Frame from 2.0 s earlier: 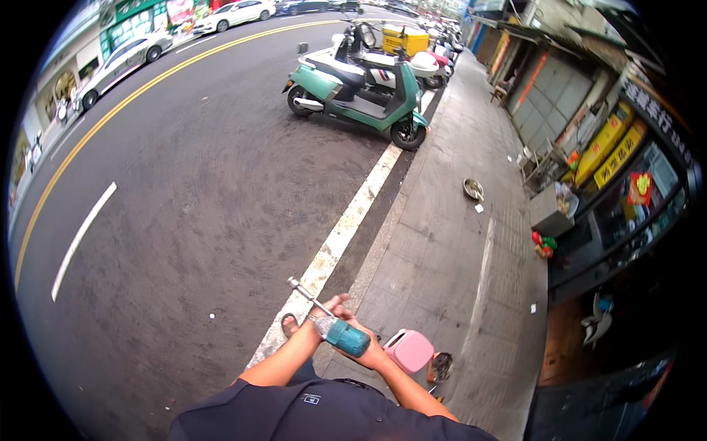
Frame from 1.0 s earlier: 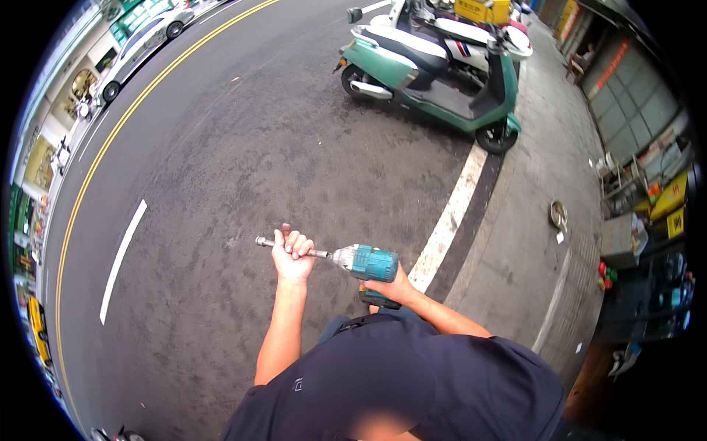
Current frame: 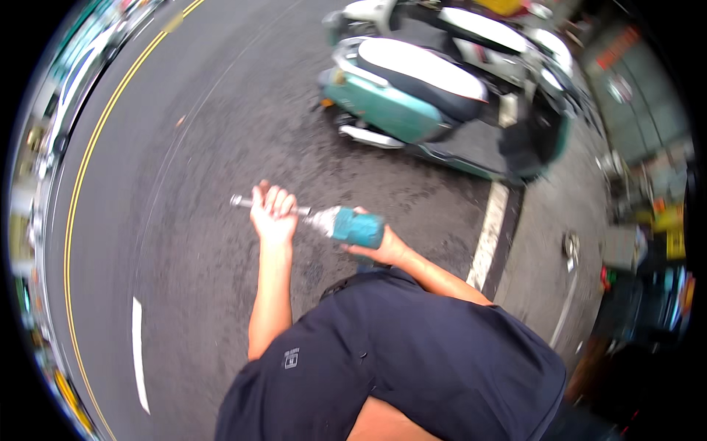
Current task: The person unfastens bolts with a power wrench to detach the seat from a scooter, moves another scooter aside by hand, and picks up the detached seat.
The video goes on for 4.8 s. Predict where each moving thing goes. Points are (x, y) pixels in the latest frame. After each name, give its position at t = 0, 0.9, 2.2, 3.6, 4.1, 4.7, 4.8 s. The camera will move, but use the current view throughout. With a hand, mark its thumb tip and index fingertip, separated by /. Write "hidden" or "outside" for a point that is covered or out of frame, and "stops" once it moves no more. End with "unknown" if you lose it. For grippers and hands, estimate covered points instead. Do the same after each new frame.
teal cordless impact wrench: (353, 227) (245, 15) outside outside outside outside outside
steel socket extension bar: (268, 206) (214, 30) outside outside outside stops
left hand: (253, 186)/(263, 186) (218, 30)/(216, 32) outside outside outside outside outside
right hand: (350, 250)/(345, 229) (239, 21)/(242, 16) outside outside outside outside outside

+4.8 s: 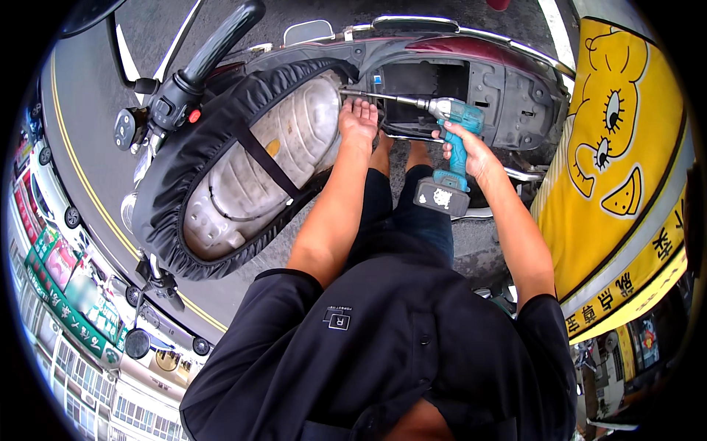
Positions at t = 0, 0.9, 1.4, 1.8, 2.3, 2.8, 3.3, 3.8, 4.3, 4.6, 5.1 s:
teal cordless impact wrench: (458, 125) (459, 118) (462, 120) (467, 117) (481, 140) (487, 151) (481, 156) (465, 135) (472, 153) (481, 153) (478, 162)
steel socket extension bar: (384, 97) (385, 95) (386, 98) (390, 95) (406, 112) (409, 125) (393, 121) (407, 77) (411, 75) (410, 75) (422, 123)
left hand: (347, 100)/(354, 98) (343, 97)/(347, 93) (339, 92)/(348, 98) (341, 89)/(351, 96) (350, 100)/(358, 100) (355, 110)/(360, 110) (359, 117)/(369, 112) (391, 102)/(401, 100) (406, 82)/(402, 83) (415, 82)/(409, 77) (430, 111)/(434, 124)
right hand: (447, 124)/(442, 126) (446, 122)/(444, 125) (449, 128)/(445, 128) (453, 126)/(450, 127) (470, 150)/(463, 144) (473, 160)/(467, 152) (470, 168)/(464, 163) (453, 140)/(449, 137) (458, 160)/(457, 153) (467, 160)/(465, 154) (462, 174)/(460, 164)

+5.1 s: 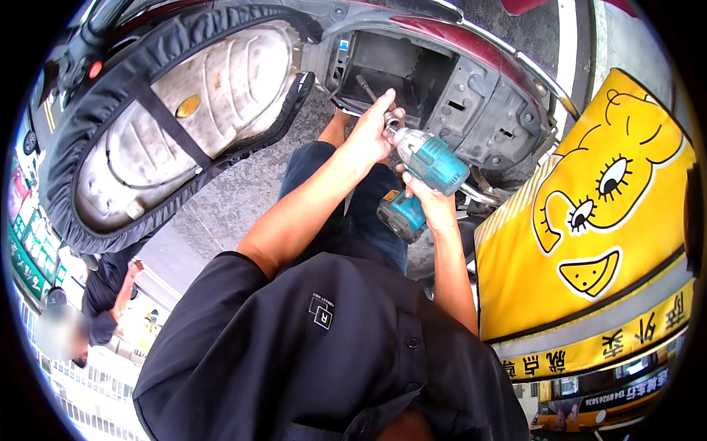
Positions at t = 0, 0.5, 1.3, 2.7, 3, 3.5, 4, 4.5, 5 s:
teal cordless impact wrench: (431, 168) (402, 193) (403, 142) (418, 120) (402, 116) (339, 125) (289, 167) (253, 108) (251, 19)
steel socket extension bar: (376, 101) (359, 109) (341, 90) (334, 79) (330, 78) (312, 89) (284, 112) (256, 61) (243, 23)
left hand: (391, 91)/(391, 106) (373, 97)/(384, 112) (371, 84)/(380, 98) (298, 73)/(297, 68) (298, 72)/(292, 67) (282, 79)/(291, 77) (256, 105)/(268, 105) (242, 49)/(251, 52) (243, 19)/(238, 16)
right hand: (406, 175)/(408, 163) (402, 185)/(406, 167) (395, 143)/(389, 136) (395, 135)/(391, 132) (389, 131)/(384, 125) (364, 142)/(360, 127) (332, 161)/(331, 153) (279, 123)/(284, 112) (260, 33)/(269, 29)

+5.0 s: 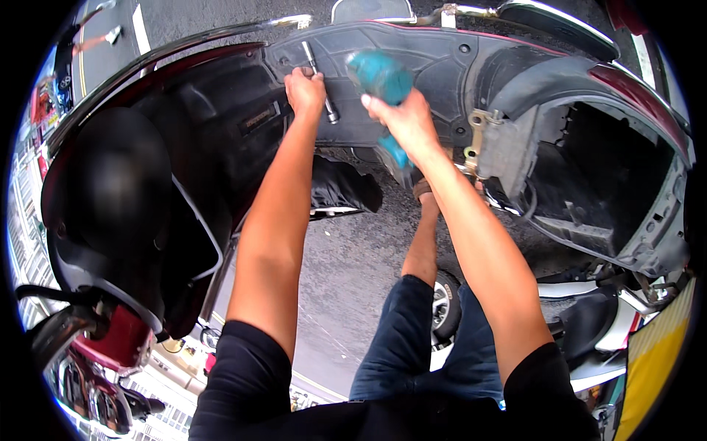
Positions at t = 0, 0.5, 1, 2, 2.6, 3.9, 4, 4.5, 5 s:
teal cordless impact wrench: (382, 83) (373, 71) (364, 100) stops
scooter seat with black cover and white underside: (337, 187) (337, 187) (330, 186) (361, 306) (375, 317) (405, 296) (405, 303) (395, 292) (370, 315)
left hand: (318, 76)/(309, 72) (311, 125)/(308, 109) (313, 190)/(316, 159) (286, 426)/(277, 408) (302, 414)/(298, 395) (291, 430)/(285, 410) (294, 432)/(289, 412) (322, 419)/(318, 401) (354, 413)/(356, 403)
right hand: (367, 101)/(377, 93) (374, 70)/(392, 50) (445, 204)/(449, 188) (434, 344)/(457, 318) outside outside outside (315, 420)/(306, 414) (332, 131)/(332, 122)

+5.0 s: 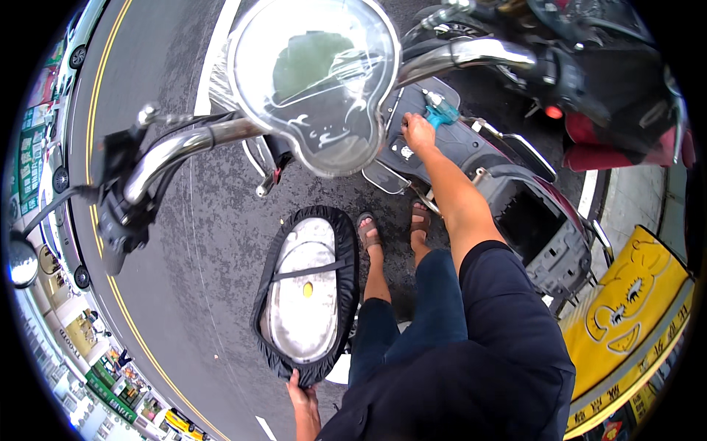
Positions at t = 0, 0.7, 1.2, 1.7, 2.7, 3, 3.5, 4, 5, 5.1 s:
scooter seat with black cover and white underside: (306, 293) (332, 276) (391, 261) (490, 324) (417, 384) (390, 426) outside outside outside outside
left hand: (296, 372)/(293, 365) (299, 364)/(289, 357) (311, 346)/(297, 321) (461, 356)/(449, 318) (420, 380)/(452, 358) outside/(411, 422) outside outside outside outside
right hand: (404, 126)/(406, 122) (412, 205)/(413, 201) (452, 307)/(444, 298) (495, 372)/(481, 360) (382, 427)/(366, 412) outside/(335, 440) (235, 431)/(234, 427) outside outside outside

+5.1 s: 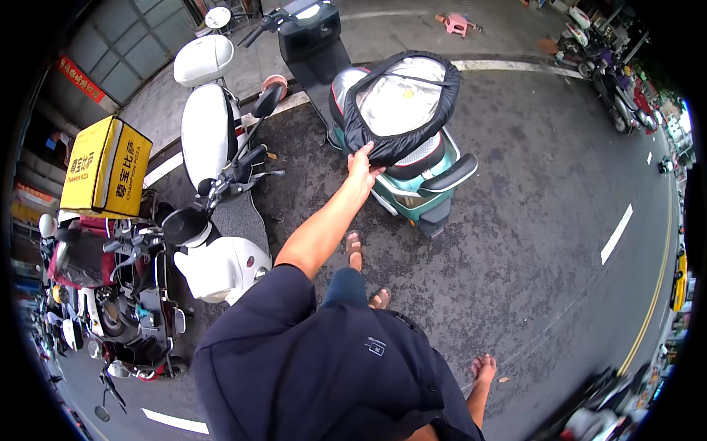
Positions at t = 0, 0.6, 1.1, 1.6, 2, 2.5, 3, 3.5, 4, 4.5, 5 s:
scooter seat with black cover and white underside: (401, 105) (408, 105) (410, 120) (410, 120) (410, 120) (410, 120) hidden hidden hidden hidden hidden
left hand: (369, 143)/(364, 149) (380, 122)/(373, 137) (321, 262)/(325, 262) (288, 413)/(291, 410) outside (177, 439)/(178, 437) (120, 415)/(124, 414) (102, 388)/(106, 389) (102, 365)/(105, 366) (96, 340)/(98, 340) (94, 340)/(97, 341)
right hand: (483, 355)/(481, 356) (454, 314)/(451, 317) (444, 286)/(443, 288) (386, 318)/(387, 315) (274, 381)/(276, 378) (216, 358)/(220, 356) (135, 321)/(137, 320) (123, 274)/(127, 273) (115, 224)/(121, 225) (116, 225)/(120, 222) (113, 235)/(118, 228)

